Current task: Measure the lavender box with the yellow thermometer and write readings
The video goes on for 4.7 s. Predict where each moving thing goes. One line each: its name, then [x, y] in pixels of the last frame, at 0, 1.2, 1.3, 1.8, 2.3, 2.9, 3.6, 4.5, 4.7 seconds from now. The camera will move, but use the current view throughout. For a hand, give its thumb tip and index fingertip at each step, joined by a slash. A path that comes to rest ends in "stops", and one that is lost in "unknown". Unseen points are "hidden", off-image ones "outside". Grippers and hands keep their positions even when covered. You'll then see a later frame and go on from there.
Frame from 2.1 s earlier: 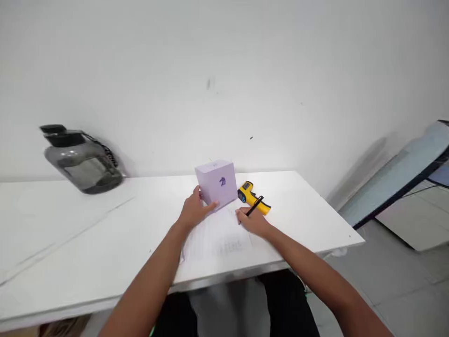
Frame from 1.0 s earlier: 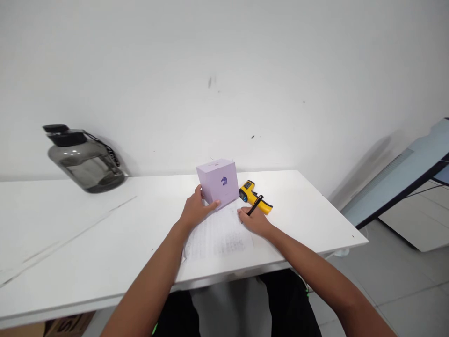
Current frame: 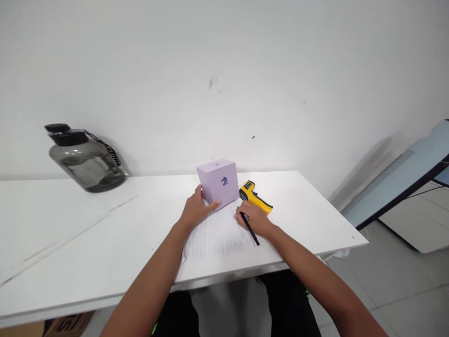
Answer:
yellow infrared thermometer: [253, 196] [264, 178] [262, 181] [238, 196] [248, 188] [249, 188] [253, 197] stops
black pen: [250, 229] [234, 227] [234, 227] [234, 227] [234, 227] [234, 227] [234, 227] [263, 214] [261, 213]
left hand: [219, 201]/[206, 187] [219, 201]/[207, 187] [219, 202]/[207, 187] [219, 202]/[207, 188] [220, 201]/[207, 186] [220, 201]/[207, 188] [219, 202]/[207, 188] [221, 218]/[198, 202] [226, 229]/[203, 215]
right hand: [237, 214]/[237, 216] [260, 188]/[262, 184] [254, 192]/[255, 189] [236, 213]/[237, 205] [243, 203]/[252, 187] [250, 194]/[253, 188] [239, 214]/[231, 213] [247, 207]/[244, 219] [246, 210]/[246, 223]

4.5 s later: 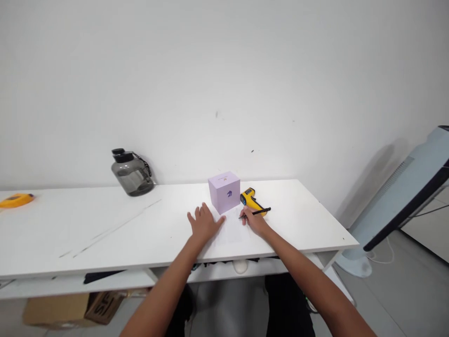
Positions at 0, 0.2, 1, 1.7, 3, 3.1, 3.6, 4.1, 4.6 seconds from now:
yellow infrared thermometer: [252, 200] [252, 200] [252, 200] [252, 200] [252, 200] [252, 200] [247, 197] [252, 189] [234, 199]
black pen: [256, 213] [255, 212] [253, 213] [253, 214] [243, 230] [237, 231] [231, 226] stops
left hand: [224, 217]/[206, 204] [227, 225]/[210, 215] [227, 224]/[210, 214] [227, 225]/[210, 214] [226, 225]/[210, 215] [226, 225]/[210, 215] [223, 214]/[199, 207] [223, 198]/[214, 193] [217, 194]/[213, 193]
right hand: [243, 207]/[241, 217] [242, 209]/[243, 221] [241, 213]/[243, 224] [242, 213]/[245, 223] [240, 217]/[236, 215] [242, 218]/[236, 213] [240, 201]/[251, 198] [247, 192]/[254, 194] [241, 195]/[232, 204]

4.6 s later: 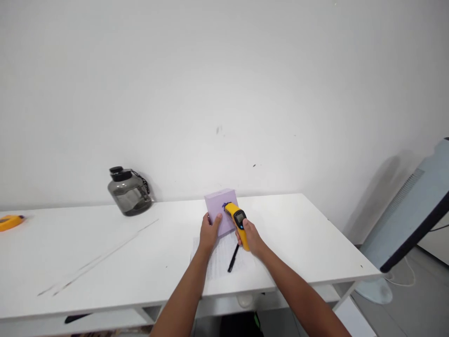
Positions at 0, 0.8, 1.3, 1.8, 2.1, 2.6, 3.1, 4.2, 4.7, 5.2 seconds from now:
yellow infrared thermometer: [238, 220] [238, 219] [245, 213] [245, 208] [252, 205] [250, 210] [249, 217] stops
black pen: [234, 257] [234, 257] [234, 257] [234, 257] [234, 257] [234, 257] [234, 257] [258, 239] stops
right hand: [246, 217]/[236, 225] [242, 216]/[237, 227] [255, 211]/[243, 220] [254, 210]/[246, 215] [252, 210]/[257, 208] [249, 217]/[253, 214] [247, 228]/[244, 229] [244, 239]/[248, 251] stops

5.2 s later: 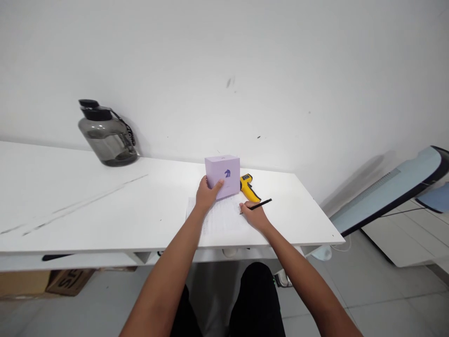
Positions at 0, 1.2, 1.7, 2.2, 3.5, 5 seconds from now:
black pen: [257, 205] [226, 211] stops
right hand: [240, 204]/[243, 215] [248, 192]/[248, 185] [244, 188]/[252, 179] [249, 181]/[239, 186] unknown

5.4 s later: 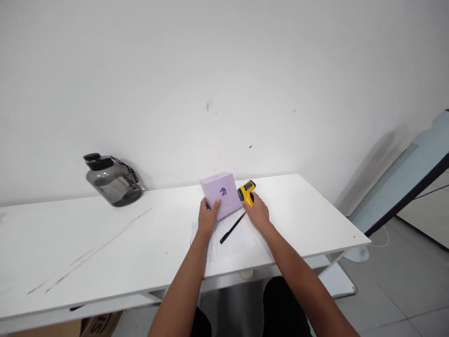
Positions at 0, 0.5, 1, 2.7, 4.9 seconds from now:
black pen: [233, 227] [233, 227] [233, 227] [259, 219] [270, 226]
right hand: [243, 201]/[250, 193] [247, 203]/[250, 194] [246, 220]/[240, 219] [241, 221]/[248, 232] [248, 216]/[247, 221]

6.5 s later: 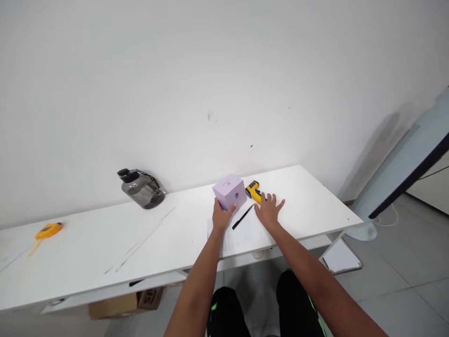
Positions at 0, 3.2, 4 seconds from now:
yellow infrared thermometer: [255, 192] [245, 203] [248, 203]
right hand: [259, 203]/[264, 193] [239, 211]/[244, 211] [243, 209]/[252, 199]

